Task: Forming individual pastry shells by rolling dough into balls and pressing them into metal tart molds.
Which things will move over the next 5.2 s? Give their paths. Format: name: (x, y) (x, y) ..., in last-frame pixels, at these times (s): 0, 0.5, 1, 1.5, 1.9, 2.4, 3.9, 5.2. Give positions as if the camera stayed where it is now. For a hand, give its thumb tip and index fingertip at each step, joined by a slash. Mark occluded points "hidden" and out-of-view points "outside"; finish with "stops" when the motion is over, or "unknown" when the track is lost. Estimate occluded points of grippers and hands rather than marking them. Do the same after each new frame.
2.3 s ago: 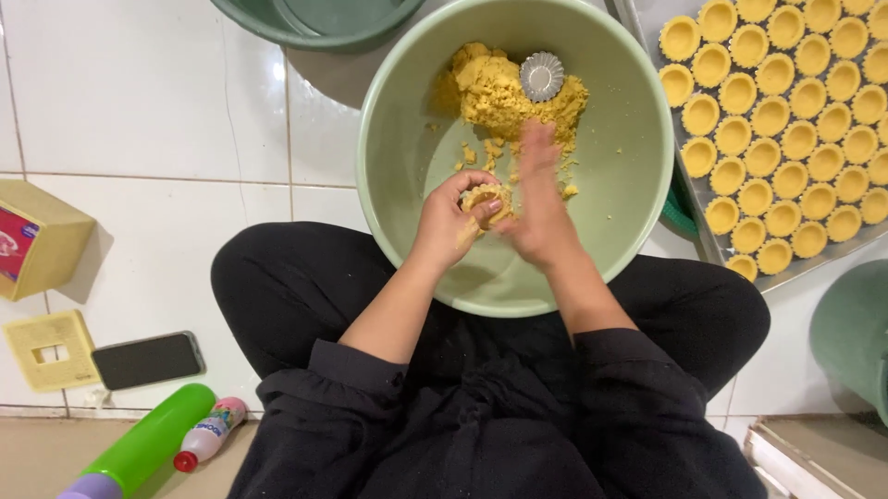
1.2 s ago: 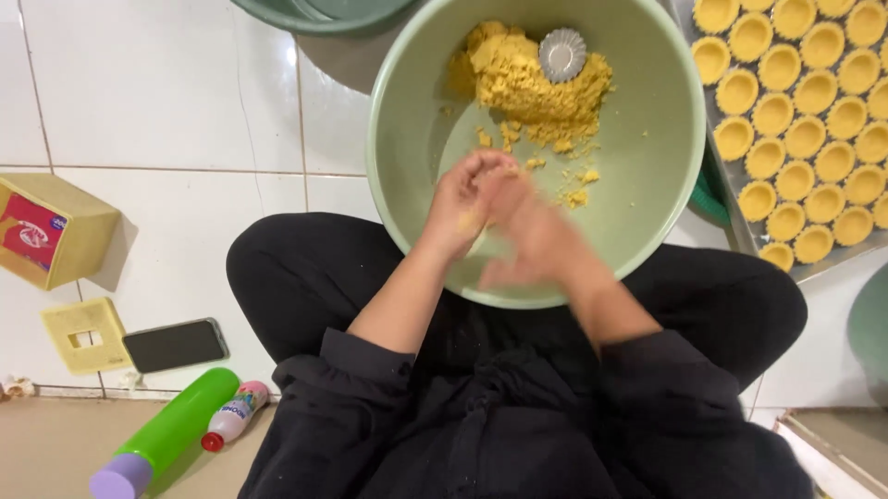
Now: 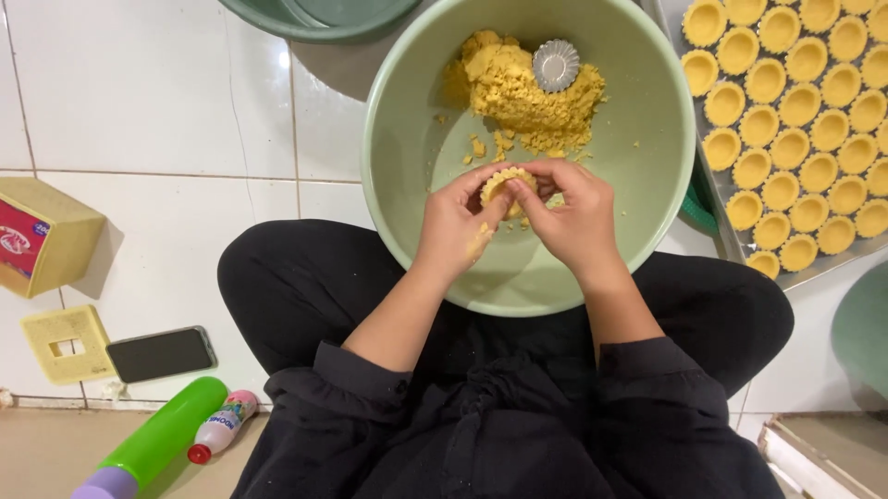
dough-lined fluted tart mold: (508, 190) (518, 200) (521, 205) (523, 205) (520, 203) (520, 208) (504, 204) (535, 245)
left hand: (510, 192)/(504, 168) (499, 206)/(509, 151) (505, 209)/(529, 160) (502, 212)/(528, 160) (503, 209)/(514, 158) (498, 216)/(525, 162) (506, 201)/(516, 169) (545, 249)/(556, 180)
right hand: (508, 182)/(519, 164) (515, 187)/(521, 176) (513, 196)/(523, 183) (513, 197)/(525, 184) (519, 192)/(531, 183) (512, 198)/(522, 185) (493, 249)/(524, 152) (567, 276)/(531, 148)

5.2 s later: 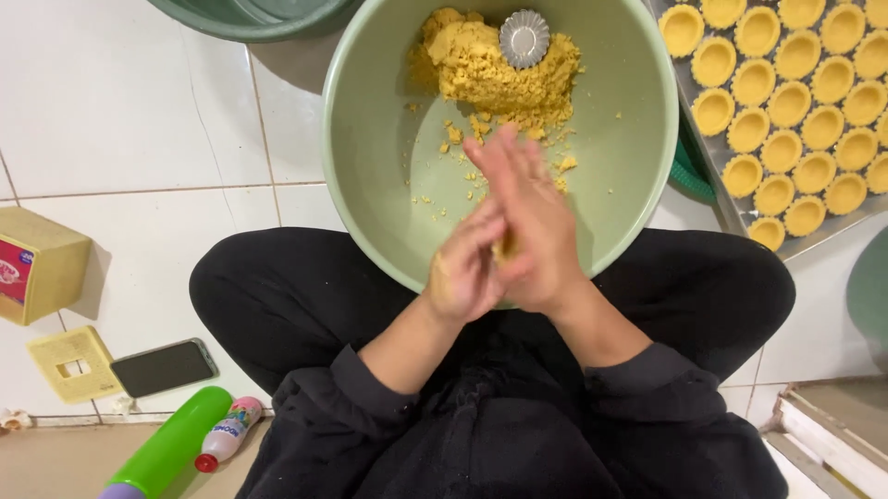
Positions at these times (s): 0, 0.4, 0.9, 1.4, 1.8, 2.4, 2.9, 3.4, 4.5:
dough-lined fluted tart mold: (504, 241) (513, 237) (507, 237) (499, 242) (496, 234) (491, 228) (491, 223) (494, 226) outside
left hand: (519, 242)/(530, 163) (471, 192)/(519, 171) (480, 196)/(530, 171) (451, 179)/(528, 216) (443, 176)/(525, 214) (429, 175)/(516, 214) (427, 174)/(506, 156) (469, 187)/(520, 163) (438, 166)/(491, 150)
right hand: (528, 282)/(488, 136) (558, 256)/(477, 166) (552, 233)/(481, 147) (492, 230)/(492, 208) (505, 219)/(568, 156) (477, 240)/(562, 143) (464, 287)/(546, 129) (539, 206)/(511, 162) outside

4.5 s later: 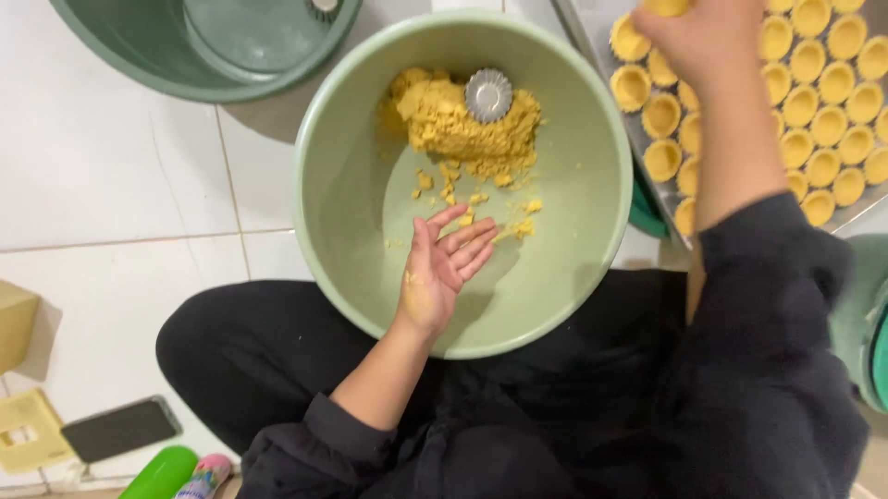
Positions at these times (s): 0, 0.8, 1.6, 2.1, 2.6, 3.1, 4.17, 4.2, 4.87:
dough-lined fluted tart mold: (666, 6) (583, 16) stops
yellow dough ball: hidden hidden hidden hidden (521, 254) hidden (429, 247) (441, 237) hidden
left hand: (413, 224)/(463, 205) (286, 200)/(324, 175) (334, 138)/(346, 112) (361, 139)/(323, 100) (368, 140)/(327, 98) (438, 167)/(451, 168) (377, 182)/(448, 150) (389, 179)/(461, 150) (431, 188)/(467, 157)
right hand: (636, 14)/outside (494, 209)/(514, 161) (458, 255)/(439, 231) (374, 201)/(368, 176) (524, 265)/(514, 260) (489, 222)/(405, 202) (445, 266)/(461, 171) (457, 236)/(470, 163) (424, 246)/(435, 160)

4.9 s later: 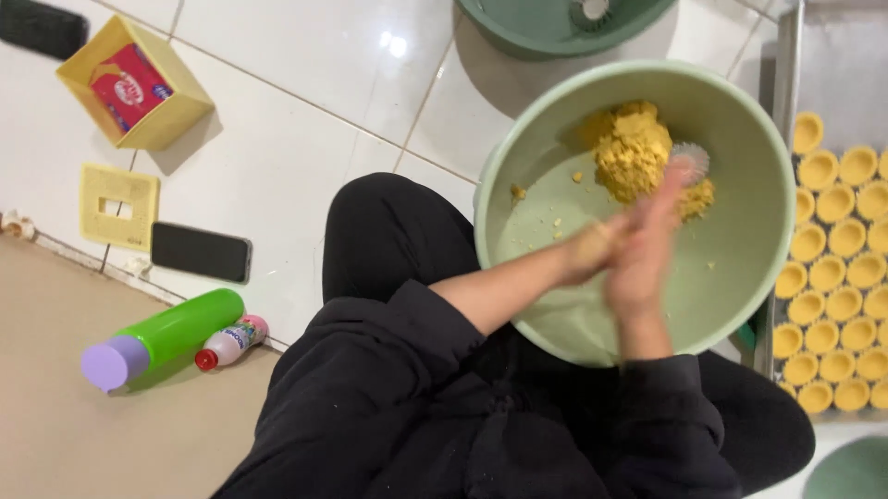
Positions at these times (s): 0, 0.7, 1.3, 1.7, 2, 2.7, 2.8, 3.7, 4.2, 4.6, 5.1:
fluted metal tart mold: (690, 161) (691, 169) (619, 230) (628, 234) (626, 241) (631, 241) (632, 250) (621, 253) (621, 247) (621, 247) (623, 255)
yellow dough ball: hidden hidden (704, 258) (638, 239) (633, 239) (639, 237) (640, 246) (630, 249) (630, 243) (631, 243) (633, 251)
left hand: (630, 204)/(663, 198) (605, 165)/(589, 161) (627, 230)/(649, 204) (637, 247)/(651, 212) (615, 248)/(644, 207) (619, 243)/(629, 221) (623, 244)/(629, 226) (620, 247)/(646, 224) (622, 248)/(641, 225) (617, 250)/(639, 225) (612, 253)/(641, 231)
right hand: (620, 242)/(677, 182) (711, 182)/(721, 187) (678, 259)/(721, 236) (648, 259)/(676, 215) (634, 242)/(662, 218) (639, 239)/(657, 220) (642, 236)/(660, 221) (635, 237)/(655, 236) (639, 234)/(655, 229) (637, 236)/(655, 236) (640, 241)/(656, 240)

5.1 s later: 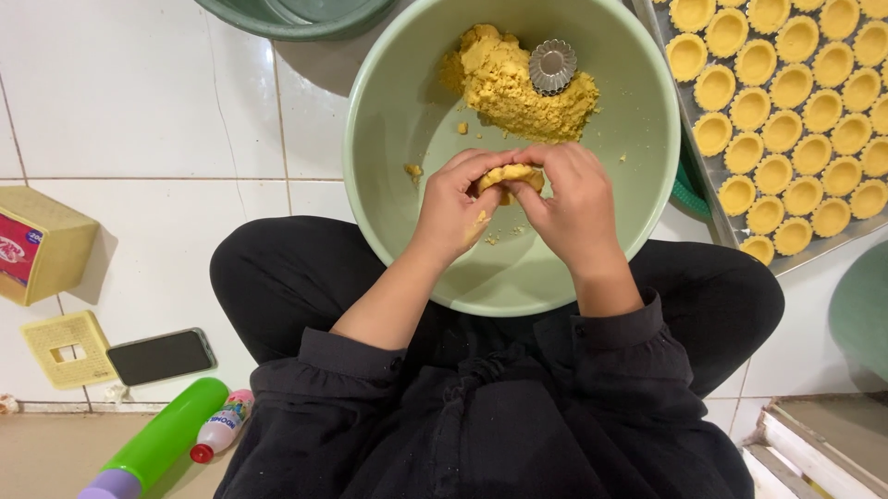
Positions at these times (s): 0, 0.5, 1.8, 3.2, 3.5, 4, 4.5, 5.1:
fluted metal tart mold: (511, 183) (512, 181) (474, 201) (489, 197) (477, 192) (478, 201) (474, 206) (466, 204)
yellow dough ball: (511, 179) (511, 177) (474, 201) (489, 197) (477, 192) (478, 201) (474, 206) (466, 204)
left hand: (497, 187)/(512, 154) (499, 188)/(513, 153) (485, 192)/(481, 176) (489, 202)/(494, 159) (492, 193)/(483, 159) (481, 197)/(483, 172) (501, 202)/(490, 172) (499, 201)/(493, 178)
right hand: (511, 167)/(521, 161) (508, 164)/(523, 156) (465, 296)/(464, 193) (513, 212)/(530, 129) (475, 289)/(486, 198) (467, 285)/(470, 194) (473, 317)/(471, 238) (472, 293)/(478, 193)

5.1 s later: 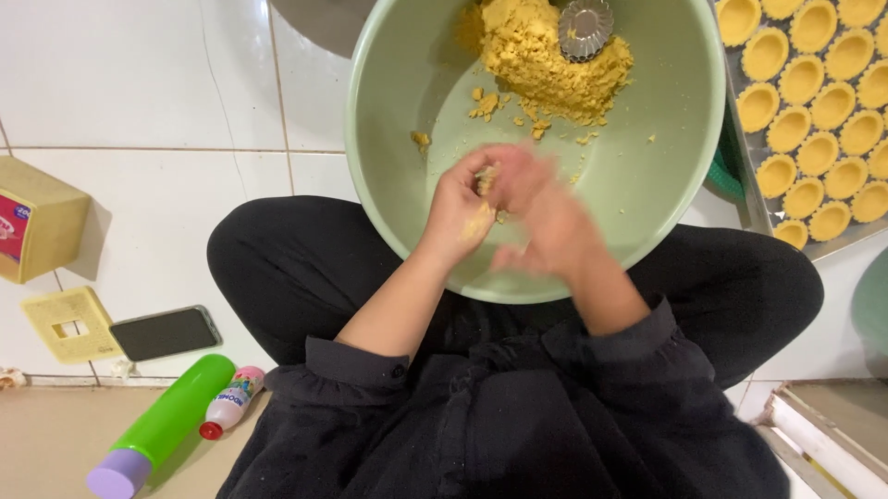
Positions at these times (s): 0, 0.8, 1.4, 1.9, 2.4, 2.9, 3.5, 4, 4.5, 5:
fluted metal tart mold: (487, 182) (497, 175) (490, 171) (521, 185) (522, 193) (526, 201) (505, 201) (544, 222) (534, 241) (516, 245)
yellow dough ball: (487, 182) (497, 175) (490, 171) (521, 185) (522, 193) (526, 201) (505, 201) (544, 222) (534, 241) (516, 245)
left hand: (524, 179)/(518, 152) (510, 171)/(500, 146) (508, 169)/(499, 144) (517, 186)/(516, 149) (506, 200)/(524, 146) (508, 210)/(531, 155) (467, 150)/(534, 134) (513, 188)/(550, 138) (516, 185)/(560, 138) (488, 185)/(539, 151)
right hand: (491, 283)/(502, 170) (474, 315)/(466, 233) (501, 244)/(531, 149) (516, 175)/(524, 155) (517, 179)/(525, 166) (523, 186)/(529, 172) (579, 255)/(558, 133) (590, 252)/(594, 130) (610, 263)/(543, 141) (522, 272)/(516, 155)

